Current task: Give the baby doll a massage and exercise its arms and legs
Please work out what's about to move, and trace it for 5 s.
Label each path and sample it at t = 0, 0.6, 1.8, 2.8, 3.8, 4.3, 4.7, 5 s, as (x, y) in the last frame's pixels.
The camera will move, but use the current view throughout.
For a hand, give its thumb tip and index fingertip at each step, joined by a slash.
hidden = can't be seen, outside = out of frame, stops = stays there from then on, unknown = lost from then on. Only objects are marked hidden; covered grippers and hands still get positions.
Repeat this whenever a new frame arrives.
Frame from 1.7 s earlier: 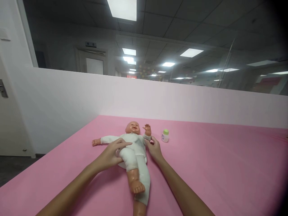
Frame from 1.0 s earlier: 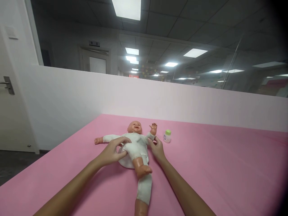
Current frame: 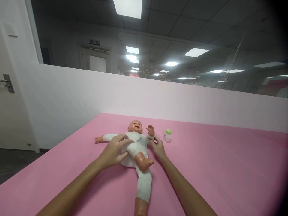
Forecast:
left hand: (125, 151)/(134, 144) (126, 146)/(131, 141) (129, 149)/(133, 145) (127, 146)/(131, 142) (128, 145)/(131, 141) (129, 146)/(132, 141) (129, 147)/(132, 142) (129, 149)/(133, 146)
right hand: (149, 138)/(148, 137) (146, 142)/(144, 138) (148, 140)/(146, 138) (147, 141)/(146, 140) (145, 143)/(144, 140) unknown

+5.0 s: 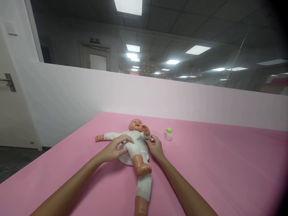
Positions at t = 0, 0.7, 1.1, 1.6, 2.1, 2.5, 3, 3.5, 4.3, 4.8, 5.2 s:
left hand: (129, 148)/(133, 144) (129, 147)/(132, 144) (129, 148)/(132, 145) (130, 147)/(133, 143) (129, 147)/(132, 144) (130, 144)/(132, 140) (129, 143)/(132, 138) (128, 142)/(131, 137) (127, 140)/(130, 134) (119, 150)/(125, 146) (114, 158)/(121, 153)
right hand: (147, 139)/(145, 137) (146, 140)/(145, 138) (147, 138)/(146, 137) (146, 139)/(146, 137) (147, 138)/(145, 135) (144, 142)/(144, 138) (145, 142)/(144, 138) (142, 144)/(141, 139) (149, 137)/(148, 137) (153, 134)/(150, 136) (155, 134)/(154, 139)

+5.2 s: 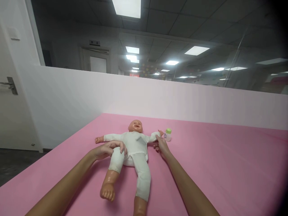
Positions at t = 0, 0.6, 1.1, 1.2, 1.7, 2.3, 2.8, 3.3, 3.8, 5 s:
left hand: (114, 158)/(121, 154) (114, 158)/(117, 158) (120, 154)/(122, 155) (122, 151)/(123, 153) (125, 147)/(124, 150) (123, 142)/(122, 145) (118, 135)/(118, 136) (116, 133)/(116, 134) (116, 133)/(115, 136) (115, 136)/(116, 135)
right hand: (155, 135)/(154, 139) (156, 137)/(156, 142) (156, 138)/(158, 142) (156, 139)/(158, 141) (156, 140)/(158, 139) (157, 139)/(158, 139) (156, 140)/(157, 140) (159, 140)/(157, 138) (159, 140)/(158, 137) (160, 138)/(158, 133)

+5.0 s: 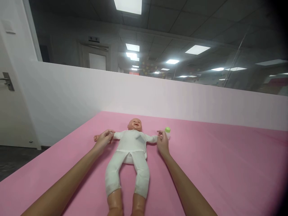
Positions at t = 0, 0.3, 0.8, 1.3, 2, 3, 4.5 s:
left hand: (114, 134)/(115, 133) (116, 136)/(115, 133) (117, 138)/(117, 134) (117, 139)/(117, 135) (116, 140)/(117, 135) (117, 138)/(118, 135) (119, 136)/(119, 135)
right hand: (159, 137)/(157, 132) (158, 137)/(156, 132) (156, 139)/(155, 133) (155, 140)/(154, 134) stops

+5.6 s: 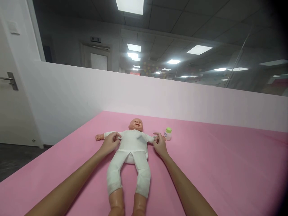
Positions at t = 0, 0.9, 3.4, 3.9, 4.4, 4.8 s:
left hand: (119, 140)/(121, 138) (122, 136)/(121, 137) (129, 134)/(128, 135) stops
right hand: (154, 141)/(153, 135) (150, 164)/(141, 154) (138, 143)/(137, 137) stops

